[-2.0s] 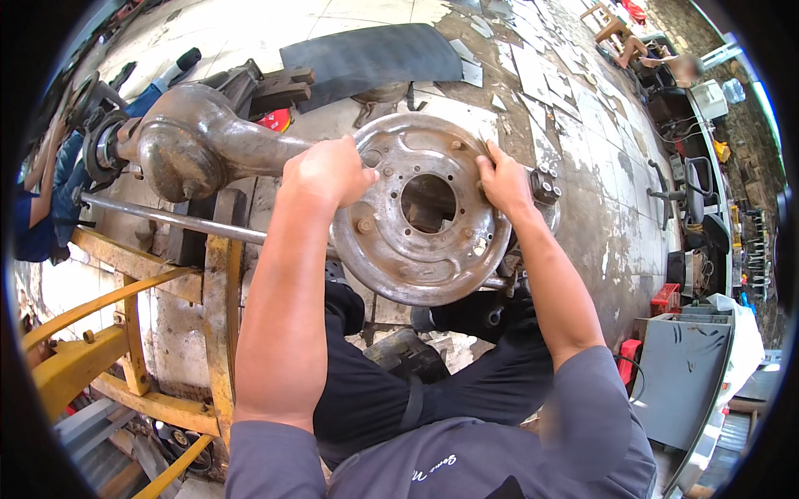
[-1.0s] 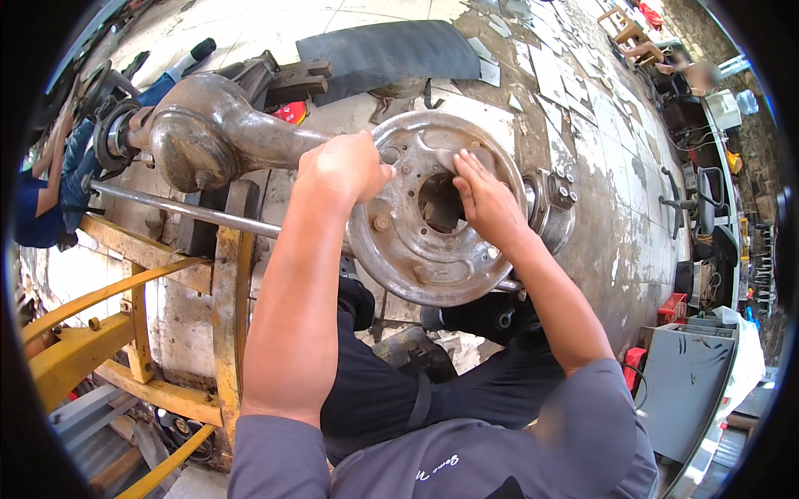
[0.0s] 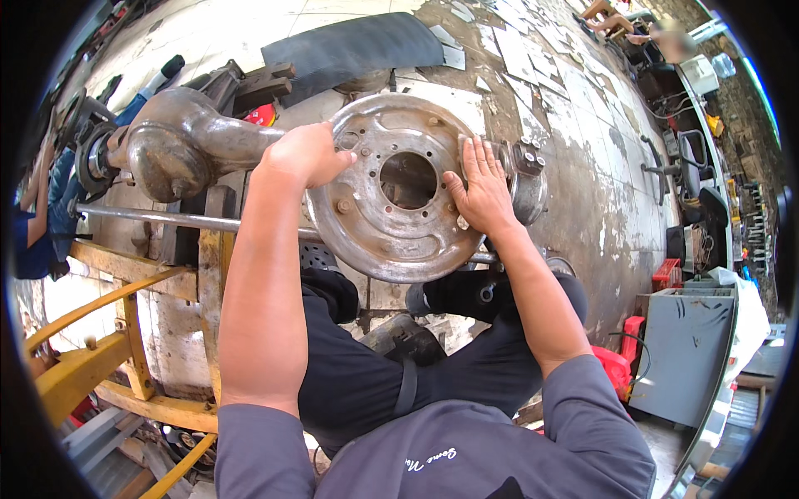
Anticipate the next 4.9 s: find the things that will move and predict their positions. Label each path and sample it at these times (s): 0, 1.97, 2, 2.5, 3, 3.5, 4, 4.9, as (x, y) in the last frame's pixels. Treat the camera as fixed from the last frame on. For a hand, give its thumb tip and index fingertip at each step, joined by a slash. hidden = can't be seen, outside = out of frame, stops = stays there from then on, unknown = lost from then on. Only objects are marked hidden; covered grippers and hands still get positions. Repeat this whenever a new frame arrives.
piece of sandpaper: (474, 156) (474, 203) (473, 203) (474, 202) (471, 186) stops
left hand: (349, 158)/(325, 148) (350, 169)/(323, 149) stops
right hand: (446, 179)/(468, 143) (448, 225)/(476, 192) (449, 223)/(476, 191) (451, 223)/(479, 191) (450, 204)/(475, 176) stops

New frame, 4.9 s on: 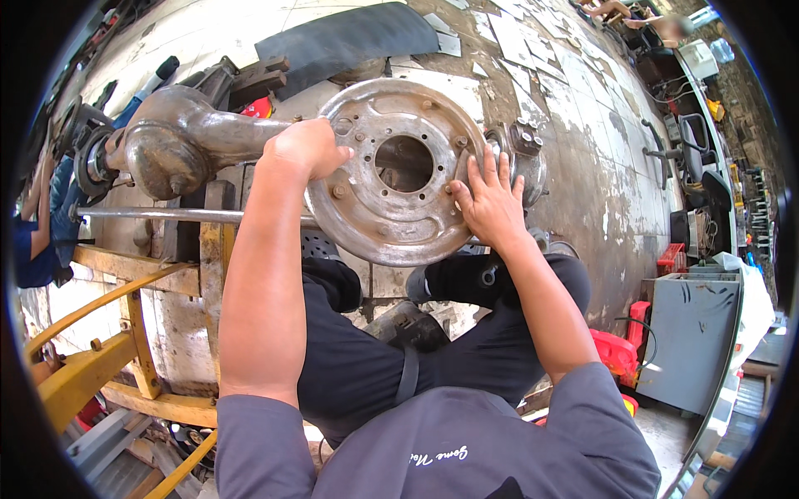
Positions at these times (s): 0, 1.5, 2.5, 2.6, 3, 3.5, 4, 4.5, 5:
left hand: (348, 157)/(319, 131) (348, 158)/(320, 138) (342, 155)/(317, 149) (343, 155)/(317, 147) (344, 156)/(316, 142) (347, 154)/(317, 136) (347, 154)/(320, 150) (349, 154)/(322, 150) (349, 155)/(318, 142)

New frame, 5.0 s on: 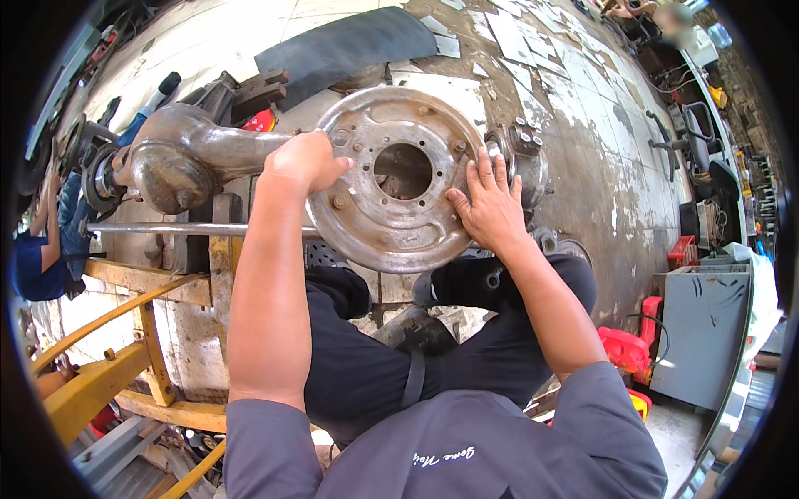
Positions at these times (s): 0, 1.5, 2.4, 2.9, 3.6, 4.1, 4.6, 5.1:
piece of sandpaper: (468, 172) (468, 168) (477, 169) (482, 161) (474, 160) (477, 167) (473, 159) (467, 172)
left hand: (347, 164)/(316, 151) (350, 173)/(320, 172) (353, 170)/(326, 169) (357, 168)/(325, 170) stops
right hand: (454, 193)/(476, 163) (450, 185)/(477, 157) (471, 186)/(482, 170) (463, 190)/(482, 159) (454, 185)/(478, 155) (451, 195)/(479, 161) (449, 188)/(479, 154) (445, 195)/(469, 156)

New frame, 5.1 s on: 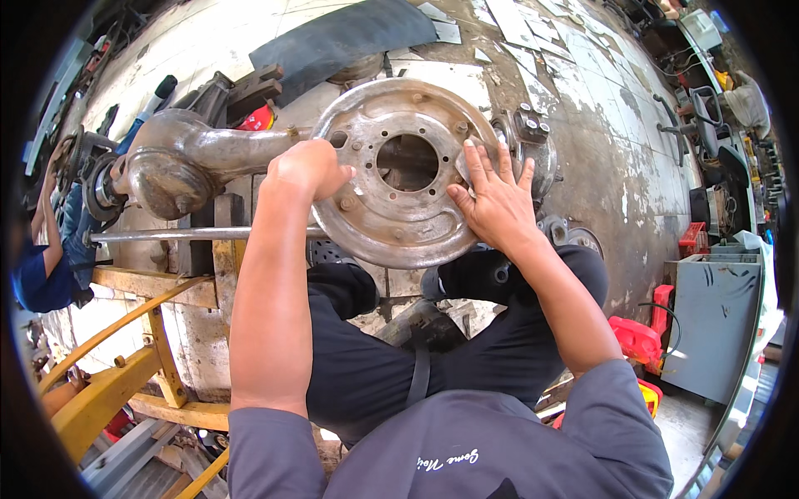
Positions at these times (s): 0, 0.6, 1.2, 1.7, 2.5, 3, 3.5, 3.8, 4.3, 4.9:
left hand: (348, 170)/(320, 172) (349, 172)/(323, 174) (351, 171)/(324, 172) (351, 172)/(318, 173) (350, 172)/(326, 169) (353, 176)/(319, 175) (347, 175)/(324, 172) (349, 175)/(326, 171) (342, 163)/(315, 164) (321, 173)/(301, 147)

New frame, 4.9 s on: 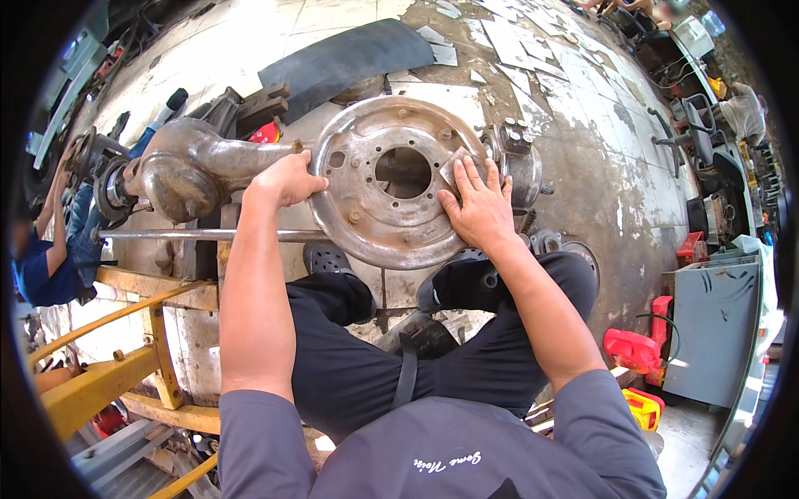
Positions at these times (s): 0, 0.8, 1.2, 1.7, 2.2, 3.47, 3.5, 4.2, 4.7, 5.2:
round metal brake backing plate: (398, 181) (394, 191) stops
piece of sandpaper: (459, 170) (451, 171) (450, 170) (449, 169) (449, 169) (449, 179) (447, 182) (452, 191) (443, 181) (438, 180)
left hand: (322, 184)/(305, 160) (320, 198)/(304, 193) (320, 200)/(305, 192) (326, 200)/(306, 191) (322, 197)/(310, 192) (320, 203)/(303, 196) (321, 203)/(303, 195) (322, 199)/(305, 192) (322, 199)/(306, 192) (316, 200)/(294, 187)

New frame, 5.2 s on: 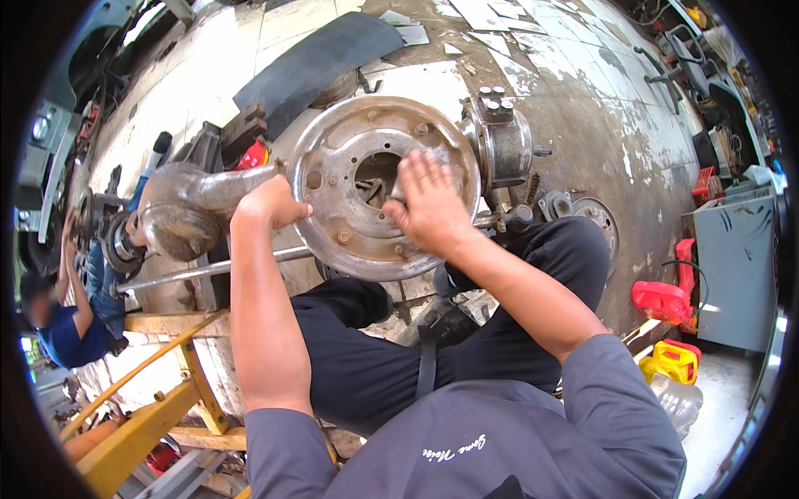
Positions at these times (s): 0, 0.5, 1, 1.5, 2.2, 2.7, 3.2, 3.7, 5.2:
round metal brake backing plate: (383, 187) (378, 186) (379, 186) (383, 186) (385, 187) (384, 188) (384, 186) (396, 181) (433, 170)
piece of sandpaper: (424, 166) (411, 170) (460, 180) (475, 175) (481, 185) (489, 204) (493, 168) (452, 161) (439, 166)
left hand: (308, 213)/(285, 204) (306, 210)/(285, 203) (306, 210)/(291, 198) (309, 208)/(288, 212) (314, 210)/(302, 207) (316, 211)/(298, 209) (308, 210)/(291, 205) (410, 161)/(400, 143) (450, 185)/(449, 166)
right hand: (388, 203)/(406, 160) (411, 190)/(416, 175) (452, 203)/(463, 189) (474, 176)/(481, 169) (468, 156)/(479, 155) (470, 174)/(481, 169) (473, 143)/(479, 147) (457, 132)/(439, 136) (499, 114)/(501, 95)

